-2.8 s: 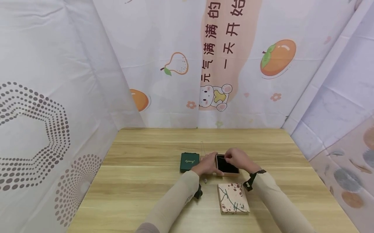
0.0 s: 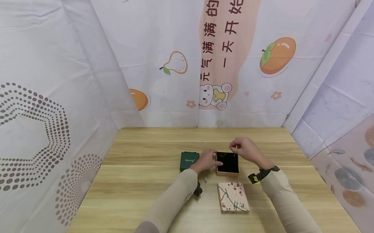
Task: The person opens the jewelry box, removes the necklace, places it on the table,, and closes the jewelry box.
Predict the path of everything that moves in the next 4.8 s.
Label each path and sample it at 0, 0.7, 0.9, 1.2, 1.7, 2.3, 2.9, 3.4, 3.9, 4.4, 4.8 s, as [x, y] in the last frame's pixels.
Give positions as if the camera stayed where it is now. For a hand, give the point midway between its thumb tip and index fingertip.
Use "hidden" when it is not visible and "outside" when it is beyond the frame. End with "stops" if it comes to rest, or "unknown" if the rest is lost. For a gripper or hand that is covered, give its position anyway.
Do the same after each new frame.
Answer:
thin chain necklace: [227, 152] [227, 152] [227, 152] [227, 152] [227, 151] [227, 150] [227, 150] [229, 147] [234, 142] [238, 139] [240, 136]
right hand: [230, 150] [230, 150] [230, 150] [231, 149] [231, 148] [230, 147] [232, 147] [233, 143] [236, 137] [233, 127] [237, 120]

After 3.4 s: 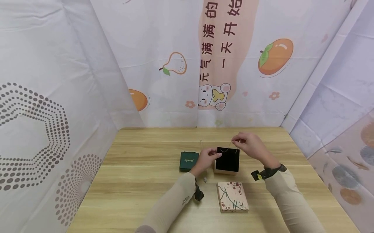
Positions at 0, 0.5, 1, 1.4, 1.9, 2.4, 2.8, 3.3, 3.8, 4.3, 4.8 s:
thin chain necklace: [228, 147] [233, 141] [237, 139] [239, 136] [243, 133] [246, 132] [245, 128] [242, 121] [249, 128] [245, 129] [248, 126]
right hand: [232, 143] [235, 137] [232, 126] [236, 120] [245, 116] [250, 114] [249, 113] [249, 111] [253, 112] stops

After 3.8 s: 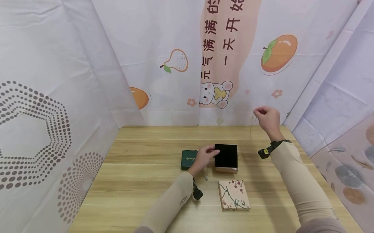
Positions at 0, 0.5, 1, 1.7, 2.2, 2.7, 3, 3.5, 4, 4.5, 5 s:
thin chain necklace: [251, 127] [248, 127] [251, 124] [255, 130] [248, 145] [247, 148] [248, 150] [248, 153] [248, 154] [246, 149] [246, 149]
right hand: [256, 110] [253, 112] [255, 113] [258, 116] [253, 145] [251, 161] [249, 167] [249, 173] [248, 175] [245, 172] [245, 161]

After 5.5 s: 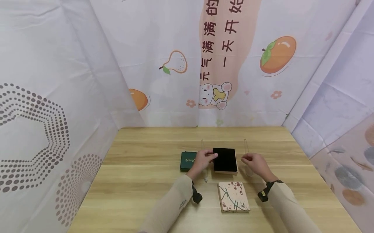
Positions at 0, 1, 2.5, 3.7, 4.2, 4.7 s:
left hand: [216, 155] [215, 154] [216, 152] [221, 161] stops
right hand: [242, 161] [235, 154] [228, 161] stops

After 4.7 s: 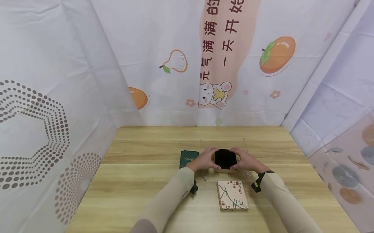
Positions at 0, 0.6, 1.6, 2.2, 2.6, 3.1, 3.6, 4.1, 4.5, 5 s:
right hand: [229, 160] [229, 161] [227, 162] [227, 165] [227, 165] [227, 165] [227, 165] [228, 164] [229, 166] [228, 174]

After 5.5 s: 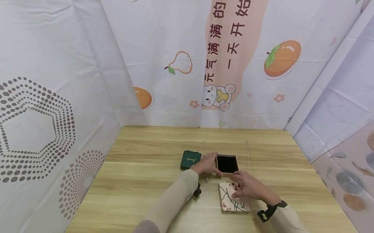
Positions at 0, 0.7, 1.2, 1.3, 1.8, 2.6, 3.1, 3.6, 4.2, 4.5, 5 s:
floral jewelry box lid: [234, 198] [233, 198] [233, 197] [233, 197] [234, 198] [233, 197] [235, 191] [237, 184] [238, 173] [237, 167] [237, 159]
right hand: [229, 189] [230, 201] [230, 201] [230, 201] [230, 201] [230, 200] [233, 195] [236, 187] [238, 176] [237, 171] [236, 162]

